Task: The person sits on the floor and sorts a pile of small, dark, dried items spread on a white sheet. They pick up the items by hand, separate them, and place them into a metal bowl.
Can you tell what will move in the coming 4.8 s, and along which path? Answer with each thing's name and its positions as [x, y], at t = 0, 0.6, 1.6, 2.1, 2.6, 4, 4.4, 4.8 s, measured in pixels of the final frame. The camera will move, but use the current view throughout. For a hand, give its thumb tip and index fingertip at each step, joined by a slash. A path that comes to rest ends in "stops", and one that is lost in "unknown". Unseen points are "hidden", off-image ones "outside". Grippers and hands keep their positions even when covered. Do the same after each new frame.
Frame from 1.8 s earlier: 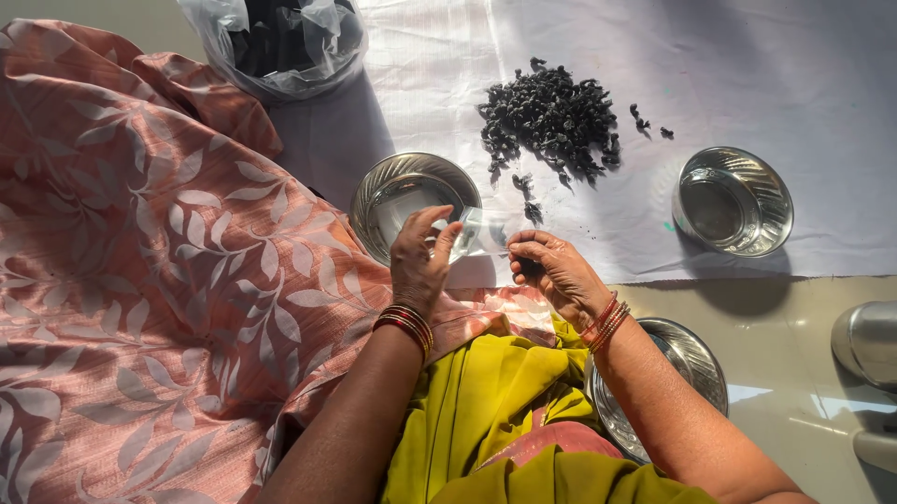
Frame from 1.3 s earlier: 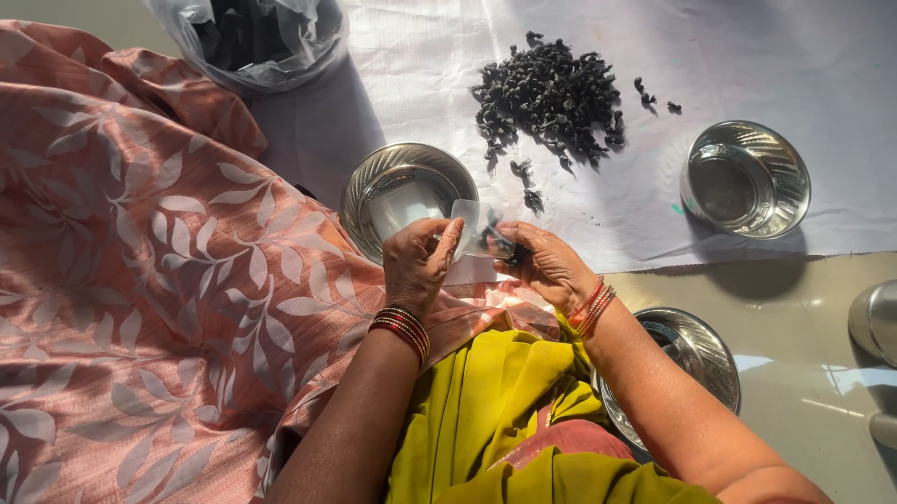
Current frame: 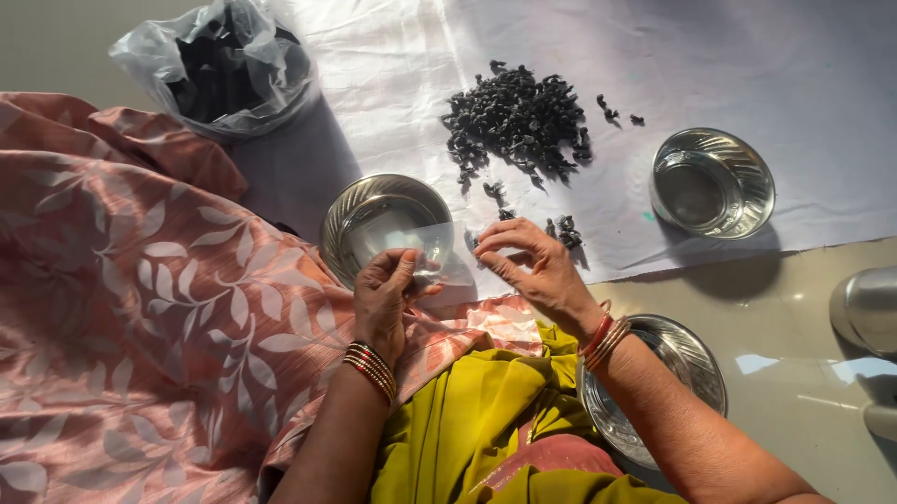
small clear plastic pouch: [429, 260] [452, 260] [447, 277] [444, 277] [440, 278] [447, 273] stops
handful of dark dried pieces: [565, 231] [565, 231] [569, 228] [557, 232] [557, 232] [450, 266] [443, 267] [430, 276]
left hand: [409, 253]/[417, 255] [423, 257]/[432, 258] [462, 299]/[456, 257] [463, 301]/[450, 259] [460, 305]/[451, 265] [462, 299]/[454, 254] stops
right hand: [485, 259]/[478, 251] [486, 272]/[459, 251] [574, 217]/[562, 208] [466, 275]/[463, 258] [573, 206]/[566, 202] [460, 267]/[447, 258] [461, 269]/[436, 258] [446, 260]/[430, 260]

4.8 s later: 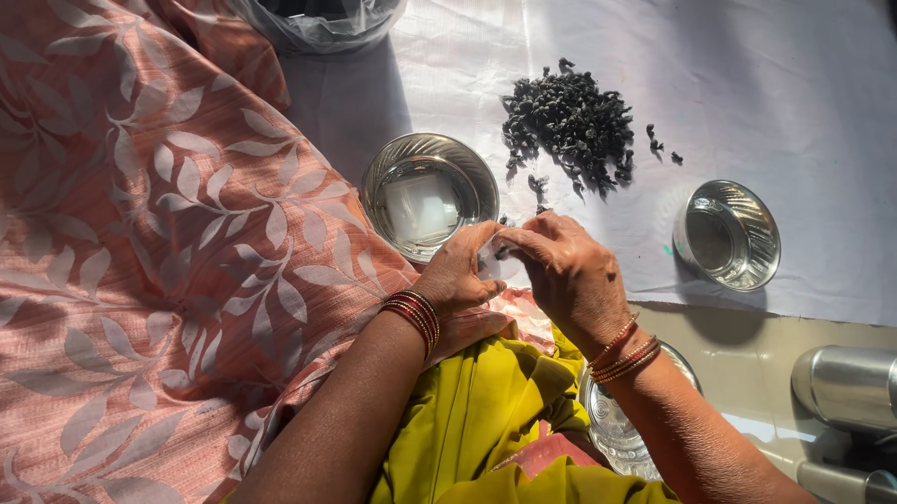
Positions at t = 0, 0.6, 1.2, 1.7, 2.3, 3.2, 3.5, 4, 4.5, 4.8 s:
handful of dark dried pieces: [505, 252] [587, 246] [522, 245] [586, 249] [496, 258] [489, 260] stops
left hand: [504, 287]/[508, 236] [502, 294]/[509, 254] [495, 289]/[506, 250] stops
right hand: [521, 242]/[505, 237] [575, 246]/[582, 231] [549, 243]/[547, 223] [613, 231]/[611, 228] [554, 232]/[558, 219] [590, 227]/[591, 221] [516, 253]/[505, 239] [581, 248]/[586, 242] [524, 244]/[522, 227] [579, 232]/[577, 226]

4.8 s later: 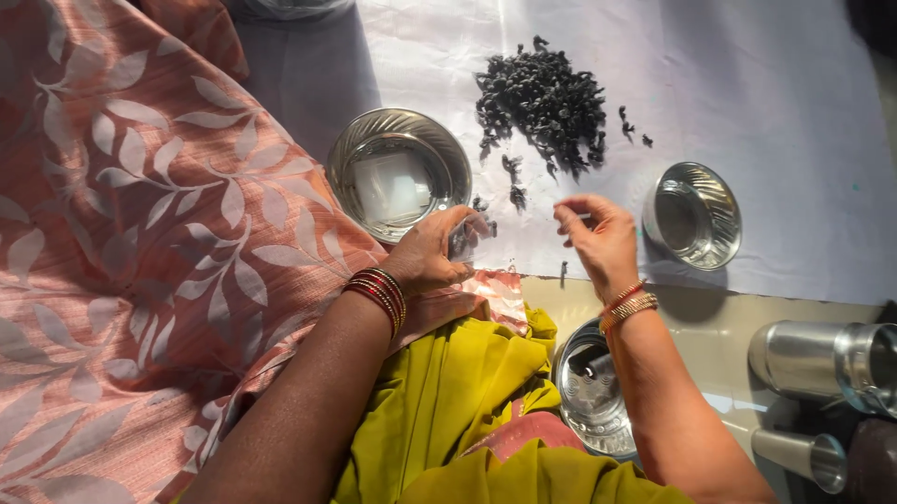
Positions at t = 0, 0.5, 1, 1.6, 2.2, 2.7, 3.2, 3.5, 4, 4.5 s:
small clear plastic pouch: [467, 238] [471, 241] [465, 237] [443, 295] [422, 345] [420, 435] [356, 455] [366, 447] [345, 460] [377, 433]
handful of dark dried pieces: [464, 241] [470, 244] [467, 241] [447, 273] [430, 282] [412, 308] [390, 337] [399, 339] [350, 372] [369, 370]
left hand: [468, 275]/[480, 237] [469, 276]/[482, 236] [463, 275]/[486, 218] [470, 320]/[477, 219] [440, 390]/[431, 301] [394, 446]/[394, 425] [358, 440]/[350, 421] [334, 422]/[345, 401] [342, 410]/[343, 400] [367, 407]/[368, 392]
right hand: [558, 215]/[557, 209] [549, 223]/[550, 214] [494, 250]/[482, 208] [477, 299]/[471, 281] [459, 349]/[459, 338] [434, 429]/[419, 402] [415, 426]/[395, 381] [414, 424]/[394, 409] [425, 454]/[390, 422] [401, 404]/[387, 395]

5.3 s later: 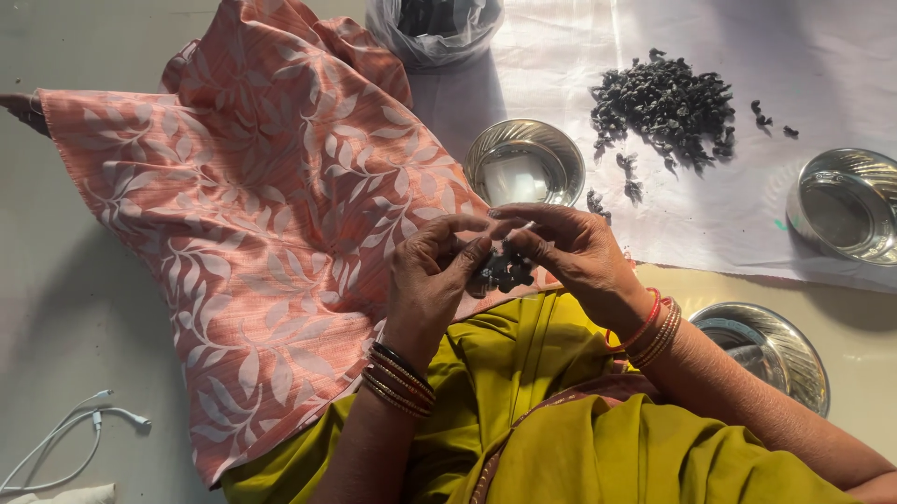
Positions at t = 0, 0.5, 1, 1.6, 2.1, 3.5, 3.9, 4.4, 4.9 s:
small clear plastic pouch: [505, 262] [510, 268] [497, 267] [511, 268] [506, 268] [539, 256] [520, 257] [528, 264] [560, 246]
handful of dark dried pieces: [506, 270] [511, 277] [499, 276] [515, 277] [506, 275] [532, 264] [521, 262] [526, 272] [561, 256]
left hand: [487, 241]/[491, 231] [487, 250]/[499, 237] [480, 256]/[489, 234] [499, 254]/[505, 242] [484, 260]/[492, 252] unknown
right hand: [518, 238]/[497, 213] [522, 255]/[504, 242] [519, 257]/[505, 239] [534, 259]/[519, 239] [523, 261]/[507, 249] [540, 261]/[534, 240] [538, 241]/[529, 234] [535, 248]/[531, 231] [585, 218]/[578, 218]

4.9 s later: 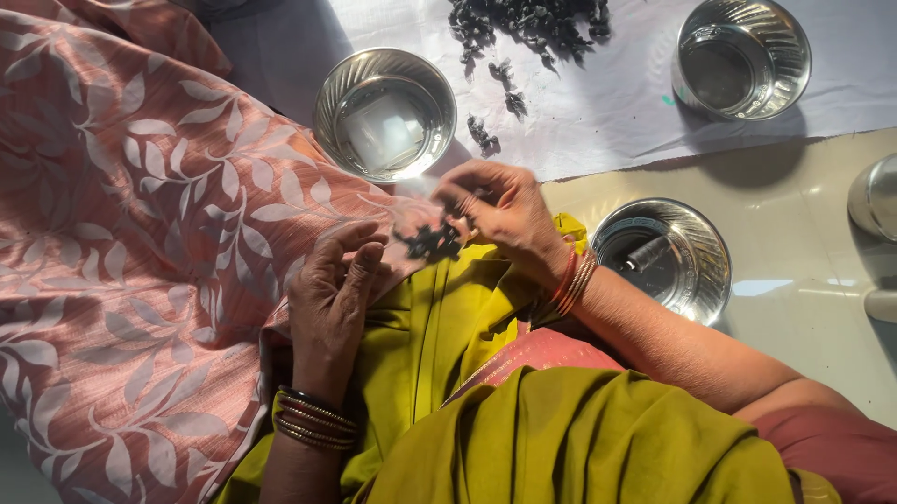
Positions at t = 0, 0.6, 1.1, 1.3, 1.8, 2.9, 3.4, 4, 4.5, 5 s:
small clear plastic pouch: [428, 231] [611, 117] [607, 151] [604, 143] [670, 114] [753, 105] [724, 136] [764, 197] [748, 191] [748, 191]
small steel bowl: [741, 59] [741, 59] [741, 59] [741, 59] [732, 65] [746, 71] [745, 107] [722, 201] stops
handful of dark dried pieces: [432, 242] [613, 126] [604, 156] [604, 148] [668, 117] hidden hidden [762, 199] [748, 191] [748, 191]
left hand: [373, 247]/[376, 229] [350, 259]/[362, 259] [344, 266]/[358, 258] [344, 267]/[357, 258] [339, 257]/[352, 258] [334, 261]/[347, 255] [327, 261]/[337, 257] [317, 251]/[326, 248] [321, 251]/[328, 251] [323, 262]/[337, 258]
right hand: [445, 191]/[438, 191] [652, 106]/[644, 105] [637, 146]/[634, 146] [637, 138]/[637, 142] [698, 123]/[703, 120] [779, 93]/[773, 86] [711, 153]/[718, 149] [785, 208]/[787, 201] [786, 215]/[839, 185] [784, 158]/[830, 129]

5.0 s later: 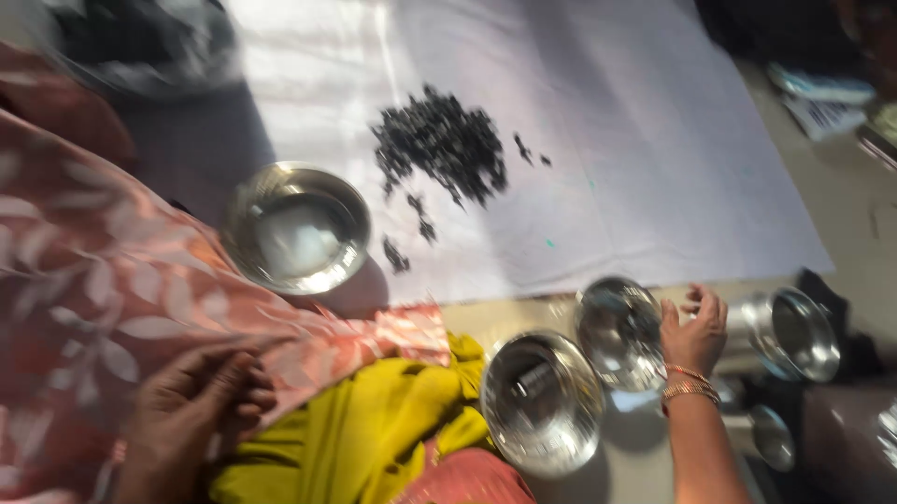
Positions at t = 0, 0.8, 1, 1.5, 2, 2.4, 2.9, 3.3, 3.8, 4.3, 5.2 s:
small cluster of dark dried pieces: [422, 217] [414, 220] [431, 228] [429, 240] [407, 200] [426, 216] [435, 230] stops
left hand: [238, 360]/[254, 356] [250, 349]/[269, 349] [244, 348]/[266, 346] [260, 347]/[278, 346] [259, 350]/[278, 349] [247, 347]/[268, 345] [244, 347]/[266, 345] [237, 350]/[259, 343] [239, 343]/[260, 347] [236, 347]/[259, 352] [242, 348]/[265, 353]
right hand: [660, 304]/[689, 287] [432, 238]/[433, 221] [449, 236]/[445, 225] [452, 229]/[452, 223] [431, 212]/[433, 199] [452, 213]/[450, 212] [494, 216]/[466, 196] [508, 231]/[476, 219] [470, 207]/[467, 199] [473, 208]/[468, 204] [476, 200]/[487, 191]

